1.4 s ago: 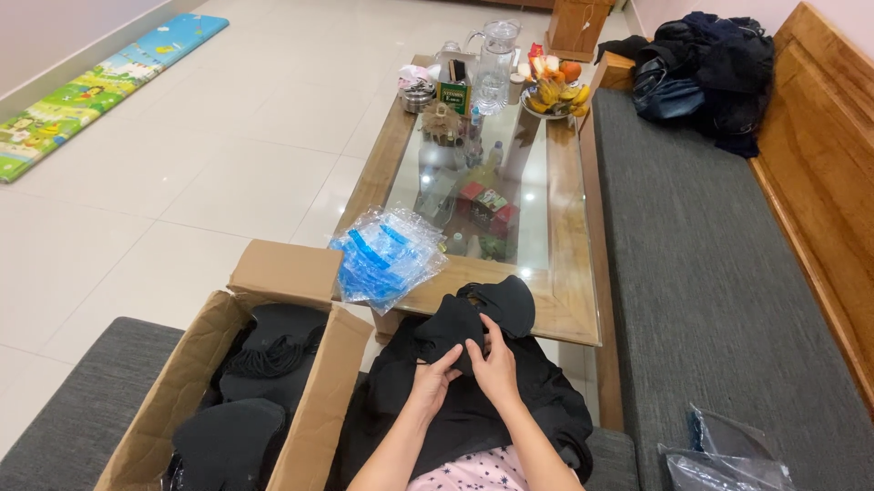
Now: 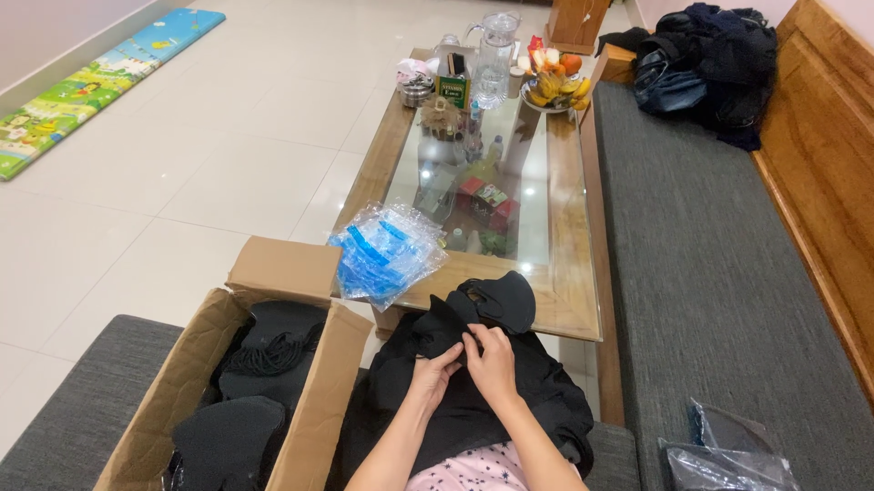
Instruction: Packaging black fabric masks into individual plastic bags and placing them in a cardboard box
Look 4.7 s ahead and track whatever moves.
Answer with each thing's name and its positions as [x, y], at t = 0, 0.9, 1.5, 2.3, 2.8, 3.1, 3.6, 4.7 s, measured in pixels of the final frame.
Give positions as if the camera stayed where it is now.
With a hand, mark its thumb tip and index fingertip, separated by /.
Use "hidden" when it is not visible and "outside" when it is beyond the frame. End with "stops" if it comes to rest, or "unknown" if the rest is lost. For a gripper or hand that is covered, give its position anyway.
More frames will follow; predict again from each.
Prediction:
black fabric mask: [460, 312] [502, 292] [501, 299] stops
black fabric mask: hidden hidden hidden hidden hidden hidden [460, 320] [499, 293]
right hand: [465, 336]/[465, 327] [522, 307]/[527, 306] [521, 312]/[536, 308] [468, 340]/[473, 315] [457, 316]/[462, 288] [455, 316]/[451, 299] [455, 325]/[458, 320] [513, 305]/[518, 305]

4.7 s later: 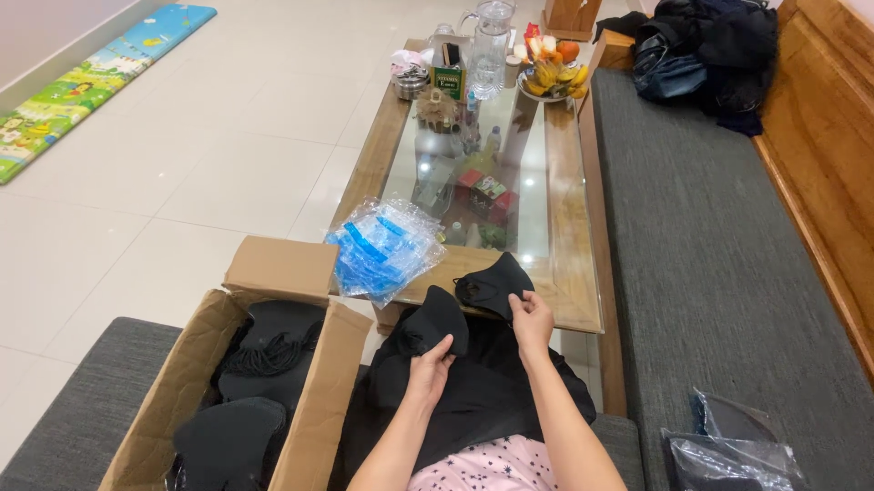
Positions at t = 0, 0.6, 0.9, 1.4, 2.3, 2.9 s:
right hand: [512, 294]/[517, 293] [515, 300]/[525, 289] [514, 299]/[522, 291] [463, 328]/[475, 303] [458, 304]/[460, 279] [457, 316]/[459, 310]

